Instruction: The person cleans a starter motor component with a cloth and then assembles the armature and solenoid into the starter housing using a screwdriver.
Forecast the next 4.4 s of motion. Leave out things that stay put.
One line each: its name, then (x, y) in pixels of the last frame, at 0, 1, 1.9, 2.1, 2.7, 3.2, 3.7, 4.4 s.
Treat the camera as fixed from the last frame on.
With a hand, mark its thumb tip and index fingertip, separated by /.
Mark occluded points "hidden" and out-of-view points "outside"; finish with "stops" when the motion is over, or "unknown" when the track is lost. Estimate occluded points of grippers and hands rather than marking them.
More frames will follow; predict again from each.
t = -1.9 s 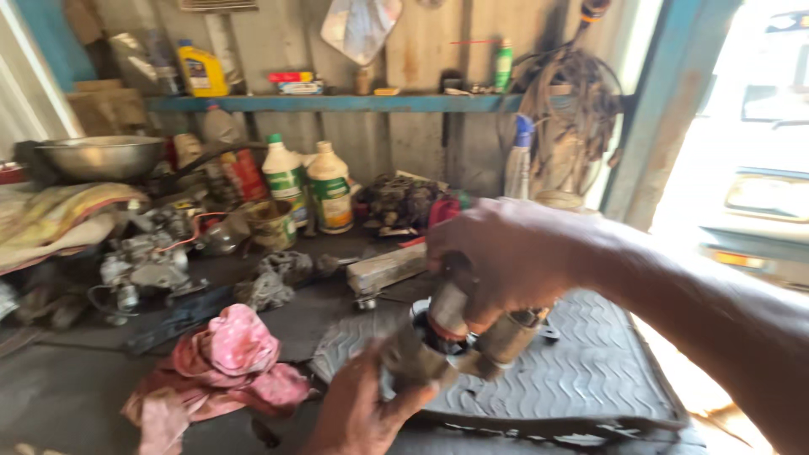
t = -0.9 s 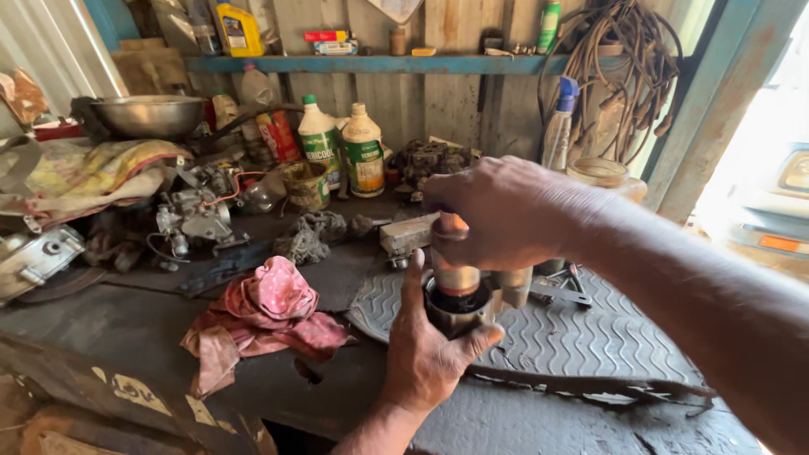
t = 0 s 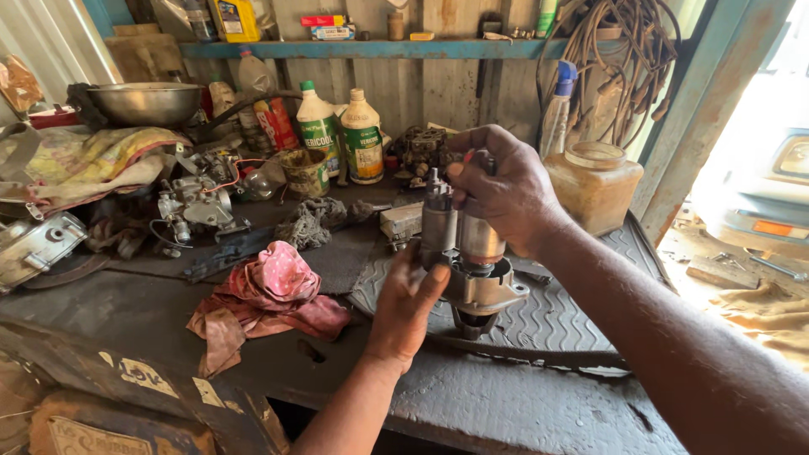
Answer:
starter motor assembly with armature and solenoid: (470, 259) (470, 260) (468, 267) (468, 259) (453, 269) (443, 277) (393, 277) (387, 275)
hacksaw blade: (531, 269) (531, 269) (531, 269) (531, 269) (531, 269) (531, 269) (531, 269) (502, 211)
left hand: (442, 274)/(438, 239) (461, 290)/(431, 238) (477, 314)/(436, 237) (478, 313)/(435, 240) (439, 287)/(417, 247) (439, 292)/(421, 255) (366, 259)/(363, 248) (359, 256)/(360, 259)
right hand: (449, 169)/(447, 147) (463, 198)/(455, 177) (497, 250)/(467, 212) (456, 266)/(480, 218) (497, 255)/(474, 219) (578, 220)/(562, 214) (565, 269)/(561, 257) (567, 206)/(560, 213)

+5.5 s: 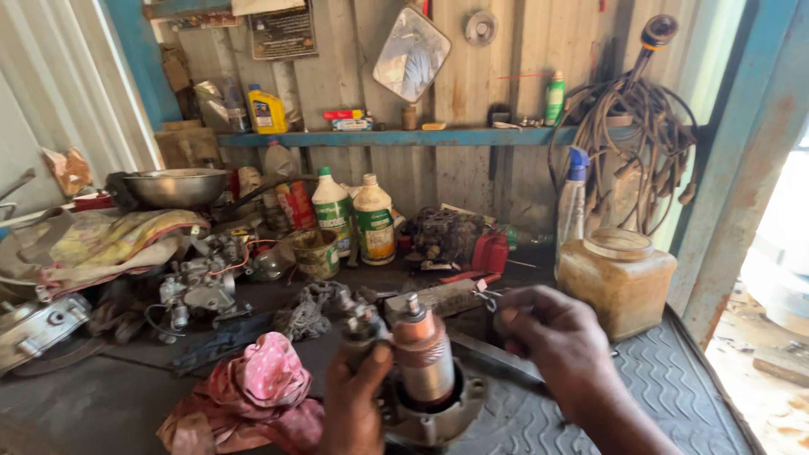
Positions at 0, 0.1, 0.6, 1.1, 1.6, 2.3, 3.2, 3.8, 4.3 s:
starter motor assembly with armature and solenoid: (417, 377) (446, 371) (467, 366) (465, 364) (465, 365) (467, 371) (459, 360) (459, 355) (464, 348)
small round metal washer: (513, 310) (518, 301) (549, 289) (514, 297) (490, 290) (485, 315) (472, 300) (480, 297) (489, 283)
left hand: (383, 353)/(383, 334) (419, 342)/(416, 326) (445, 339)/(440, 328) (438, 342)/(435, 336) (441, 337)/(437, 334) (448, 344)/(441, 334) (440, 332)/(439, 315) (445, 328)/(442, 311) (451, 326)/(445, 309)
right hand: (505, 318)/(501, 309) (532, 302)/(522, 287) (566, 293)/(545, 287) (533, 316)/(522, 284) (511, 311)/(499, 280) (498, 330)/(492, 289) (483, 316)/(495, 263) (466, 323)/(488, 271) (487, 342)/(467, 297)

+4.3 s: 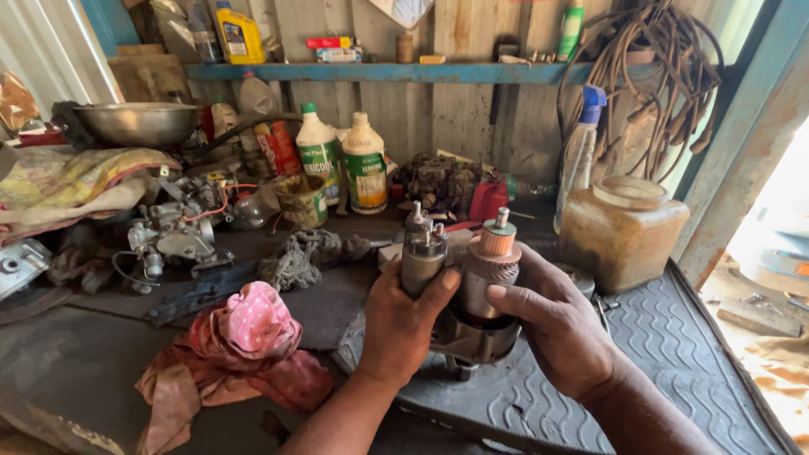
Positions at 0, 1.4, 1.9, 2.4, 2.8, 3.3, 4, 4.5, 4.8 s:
starter motor assembly with armature and solenoid: (468, 301) (480, 291) (478, 289) (478, 291) (477, 294) (472, 295) (463, 297) stops
left hand: (454, 277)/(445, 258) (447, 272)/(442, 265) (446, 269)/(439, 266) (445, 272)/(443, 265) (446, 275)/(442, 262) (443, 275)/(438, 266) (445, 282)/(435, 255) (436, 278)/(431, 262) (436, 273)/(432, 267)
right hand: (497, 295)/(472, 245) (468, 301)/(484, 239) (478, 301)/(477, 246) (465, 302)/(494, 258) (470, 303)/(487, 250) (488, 302)/(479, 247) (460, 319)/(482, 273) (460, 307)/(465, 246) (471, 304)/(464, 257)

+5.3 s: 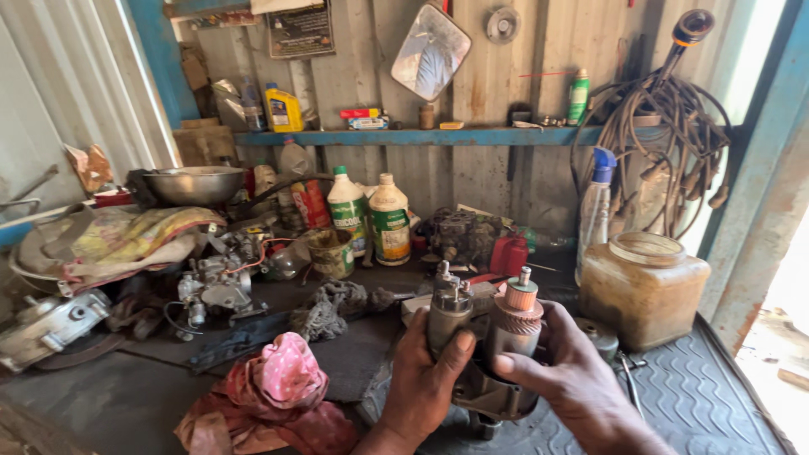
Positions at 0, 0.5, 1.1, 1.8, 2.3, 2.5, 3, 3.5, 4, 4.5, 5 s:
hacksaw blade: hidden hidden hidden hidden hidden hidden hidden hidden hidden (573, 384) (554, 347)
small round metal washer: (522, 286) (525, 287) (527, 286) (527, 286) (516, 281) (520, 285) (522, 285) (516, 284) (515, 292) (500, 300) (501, 297)
right hand: (495, 354)/(510, 303) (512, 353)/(498, 311) (499, 352)/(510, 306) (493, 351)/(509, 312) (521, 340)/(502, 299) (509, 344)/(500, 311) (504, 350)/(500, 305) (517, 342)/(504, 306) (487, 375)/(493, 311) (618, 321)/(611, 318) (586, 371)/(602, 370)

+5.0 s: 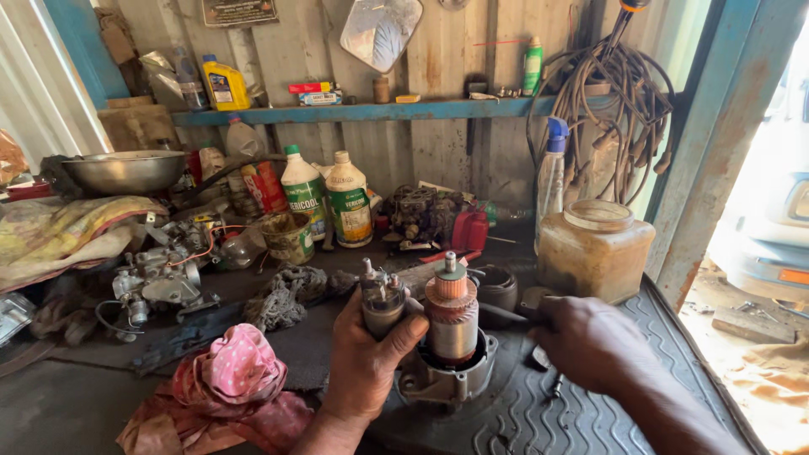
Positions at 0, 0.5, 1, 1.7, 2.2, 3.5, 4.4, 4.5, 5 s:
starter motor assembly with armature and solenoid: (440, 339) (439, 338) (440, 341) (438, 336) (442, 337) (443, 341) (452, 359) (453, 358) (437, 350)
hacksaw blade: (506, 316) (620, 240) (609, 287) (605, 304) (574, 321) (578, 294) (649, 271) (640, 277) (621, 327)
small round metal washer: (450, 272) (453, 272) (459, 273) (452, 267) (459, 268) (458, 267) (474, 300) (476, 299) (454, 284)
left hand: (424, 322)/(408, 302) (425, 324)/(411, 286) (433, 323)/(416, 286) (428, 320)/(411, 288) (436, 324)/(419, 284) (433, 327)/(419, 288) (440, 347)/(419, 316) (441, 348)/(419, 317) (427, 330)/(406, 306)
right hand: (536, 336)/(550, 334) (609, 265)/(601, 249) (550, 293)/(551, 273) (529, 303)/(525, 286) (498, 319)/(501, 301) (532, 292)/(536, 275) (591, 273)/(595, 252) (562, 285)/(575, 260) (515, 307)/(529, 296)

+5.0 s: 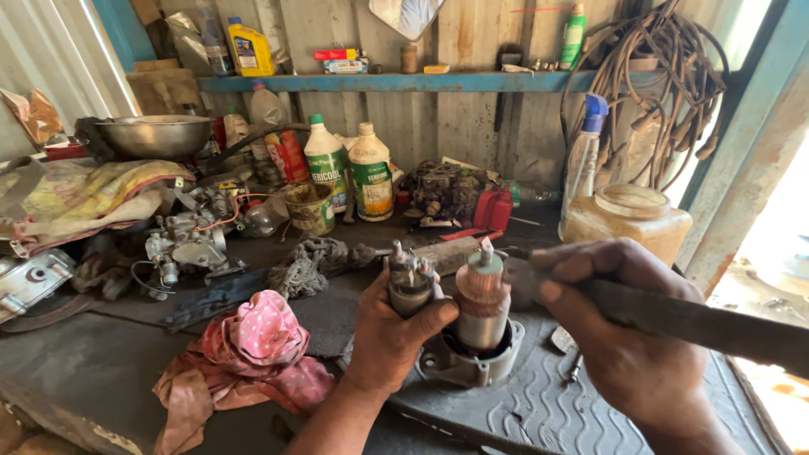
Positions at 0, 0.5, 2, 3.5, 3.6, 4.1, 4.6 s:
starter motor assembly with armature and solenoid: (465, 326) (471, 327) (499, 410) (468, 389) stops
hacksaw blade: (670, 316) (661, 297) (708, 356) outside outside outside outside
small round metal washer: (485, 262) (493, 263) (556, 447) (540, 437) (541, 438) (538, 434) (542, 443)
left hand: (456, 306)/(435, 281) (460, 310)/(439, 291) (504, 418)/(493, 359) (439, 336)/(450, 346) (440, 336)/(449, 347) (436, 334)/(445, 344) (430, 333)/(441, 346)
right hand: (551, 288)/(567, 278) (592, 281)/(602, 253) (557, 313)/(551, 293) outside/(573, 431) outside/(569, 426) (608, 440)/(596, 415) outside/(570, 420)

